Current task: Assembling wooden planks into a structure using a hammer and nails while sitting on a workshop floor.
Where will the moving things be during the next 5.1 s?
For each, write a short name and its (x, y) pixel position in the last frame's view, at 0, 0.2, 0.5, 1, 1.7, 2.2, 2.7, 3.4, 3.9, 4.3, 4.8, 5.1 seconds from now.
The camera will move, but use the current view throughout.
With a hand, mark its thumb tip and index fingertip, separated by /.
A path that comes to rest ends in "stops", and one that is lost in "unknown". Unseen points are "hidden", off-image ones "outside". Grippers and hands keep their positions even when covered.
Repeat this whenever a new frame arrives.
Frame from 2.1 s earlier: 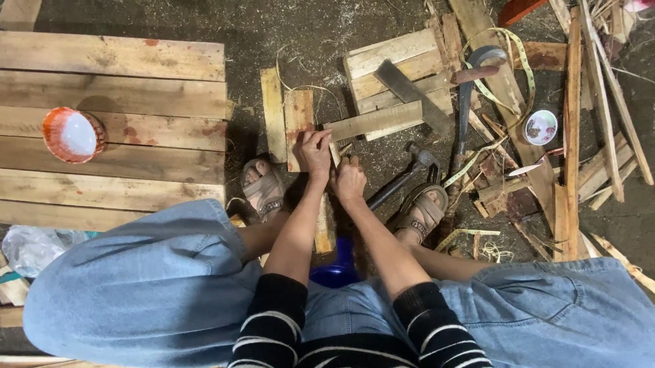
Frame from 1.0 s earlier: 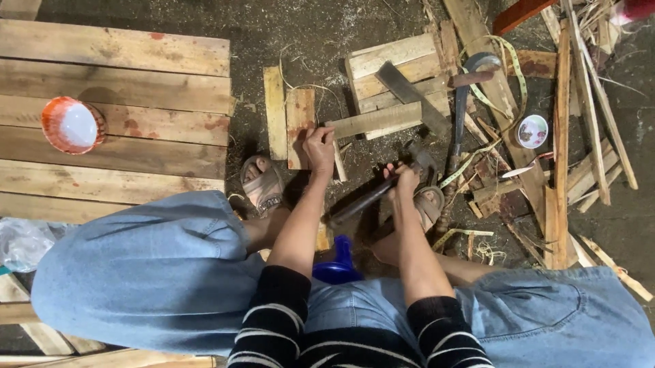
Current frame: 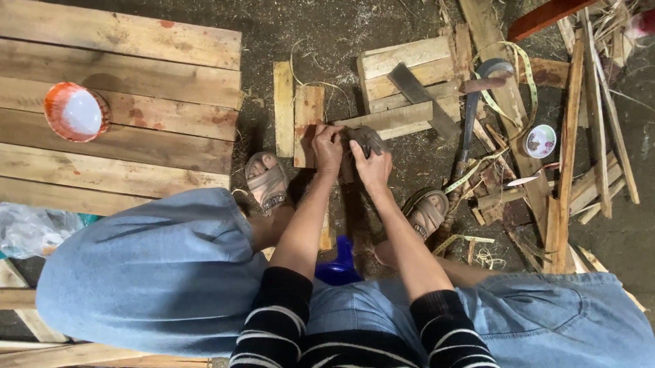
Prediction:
claw hammer with black handle: (372, 153) (373, 151) (378, 148) (372, 147) (378, 143) stops
left hand: (340, 135)/(342, 128) (338, 136)/(341, 130) (337, 132)/(338, 128) (334, 134)/(338, 127) (337, 134)/(338, 128) (338, 136)/(340, 130) (338, 134)/(339, 129) (336, 133)/(338, 125) (338, 133)/(340, 129) (337, 134)/(338, 142) stops
right hand: (345, 140)/(359, 150) (343, 138)/(360, 148) (352, 136)/(363, 136) (347, 138)/(360, 139) (356, 135)/(368, 136) (353, 137)/(364, 140) (358, 137)/(368, 139) (356, 132)/(365, 131) (352, 136)/(362, 135) stops

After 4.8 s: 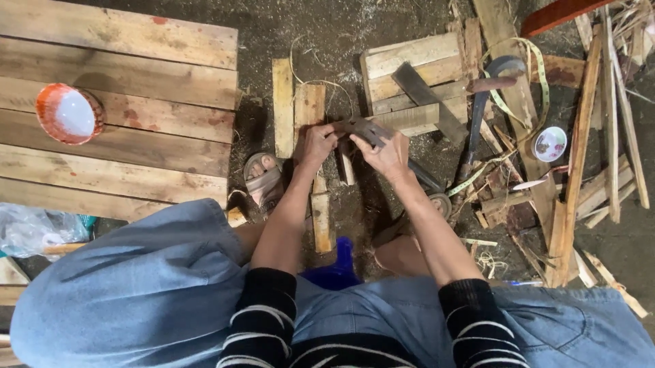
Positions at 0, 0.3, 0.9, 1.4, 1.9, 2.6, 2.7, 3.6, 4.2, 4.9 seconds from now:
claw hammer with black handle: (378, 142) (382, 145) (384, 144) (384, 145) (417, 134) (436, 184) (430, 192) (436, 193) stops
long thin wooden slat: (390, 120) (392, 120) (393, 120) (392, 121) (390, 134) (374, 124) (374, 124) (381, 125) stops
short wooden plank: (346, 163) (347, 164) (347, 162) (346, 163) (364, 164) (344, 154) (342, 153) (328, 149) (330, 155) (333, 161)
left hand: (336, 137)/(339, 145) (338, 135)/(339, 144) (338, 134)/(342, 134) (339, 136)/(343, 135) (339, 145)/(342, 119) (360, 166)/(334, 146) (362, 166)/(332, 142) (334, 159)/(320, 136) (341, 150)/(326, 125) (334, 140)/(328, 126)
right hand: (349, 135)/(365, 135) (350, 139)/(365, 140) (357, 135)/(367, 133) (355, 136)/(368, 140) (408, 127)/(414, 126) (466, 168)/(479, 169) (457, 178)/(462, 183) (347, 141)/(349, 107) (351, 140)/(348, 118) (352, 142)/(348, 120)

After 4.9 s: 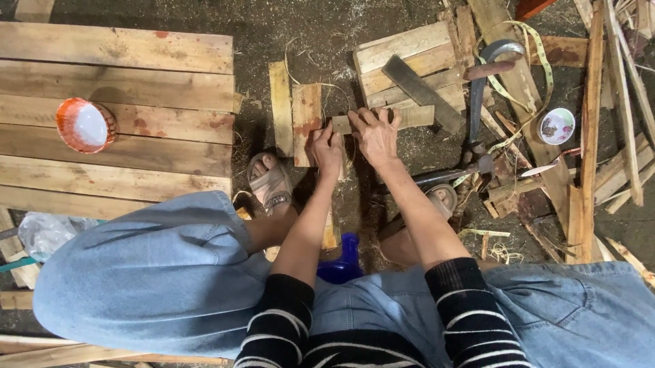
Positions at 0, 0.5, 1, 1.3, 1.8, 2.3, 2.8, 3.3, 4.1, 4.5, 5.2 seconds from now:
claw hammer with black handle: (442, 175) (442, 175) (442, 175) (442, 175) (435, 178) (435, 148) (364, 143) (366, 140) (364, 138) (366, 134) (377, 137)
right hand: (357, 135)/(351, 114) (353, 134)/(351, 126) (352, 142)/(342, 128) (355, 141)/(343, 127) (448, 170)/(483, 182) (420, 139)/(449, 136) (357, 140)/(368, 143) (356, 140)/(365, 143) (354, 136)/(362, 134) (361, 131)/(366, 132) (385, 133)/(376, 142)

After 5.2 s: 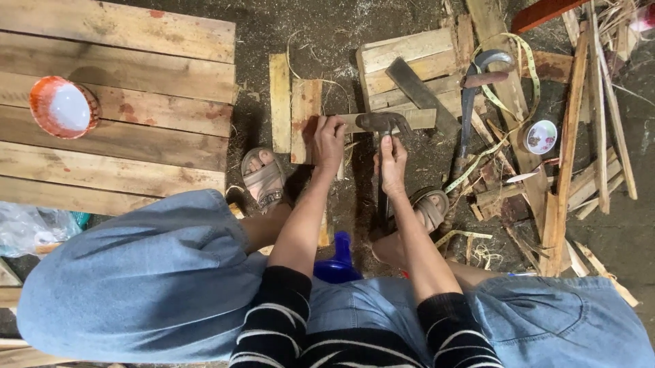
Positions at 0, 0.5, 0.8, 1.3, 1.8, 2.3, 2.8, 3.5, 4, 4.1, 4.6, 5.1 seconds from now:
left hand: (347, 128)/(345, 124) (353, 126)/(343, 109) (351, 123)/(341, 110) (349, 121)/(343, 110) (349, 142)/(332, 114) (348, 141)/(333, 118) (350, 134)/(337, 117) (346, 125)/(341, 109) (346, 122)/(343, 110) (341, 125)/(345, 109) (347, 122)/(343, 109) (343, 126)/(343, 109)
right hand: (390, 137)/(380, 145) (379, 142)/(374, 156) (377, 141)/(373, 154) (376, 141)/(371, 154) (377, 141)/(374, 154) (374, 142)/(371, 156) (373, 144)/(370, 154) (367, 143)/(369, 145) (366, 141)/(372, 143) (368, 142)/(368, 142) (366, 139)/(370, 137) (378, 138)/(380, 136)

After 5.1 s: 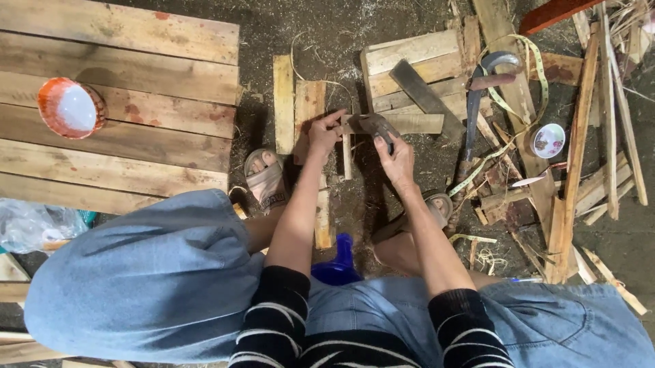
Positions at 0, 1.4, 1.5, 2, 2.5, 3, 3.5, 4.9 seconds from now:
claw hammer with black handle: (387, 142) (395, 141) (381, 141) (418, 130) (416, 131) (407, 134) (402, 141) (378, 143)
left hand: (343, 128)/(344, 111) (336, 128)/(338, 110) (337, 128)/(339, 109) (350, 127)/(342, 111) (356, 135)/(350, 111) (355, 140)/(346, 112) (350, 136)/(345, 107) (347, 141)/(345, 132)
right hand: (378, 140)/(380, 138) (377, 132)/(382, 141) (365, 139)/(374, 139) (407, 127)/(405, 128) (402, 126)/(401, 133) (382, 131)/(397, 132) (386, 143)/(407, 130) (367, 139)/(372, 130)

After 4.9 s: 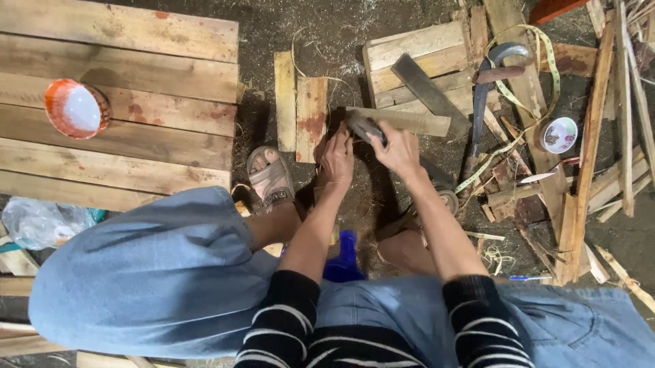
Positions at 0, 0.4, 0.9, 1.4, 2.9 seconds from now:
claw hammer with black handle: (382, 141) (379, 140) (389, 127) (407, 125) (439, 144)
left hand: (351, 140)/(348, 131) (348, 140)/(342, 125) (348, 138)/(344, 123) (345, 137)/(340, 116) (355, 134)/(354, 109)
right hand: (370, 137)/(375, 129) (369, 135)/(375, 131) (378, 122)/(381, 129) (399, 115)/(396, 123) (444, 116)/(445, 114)

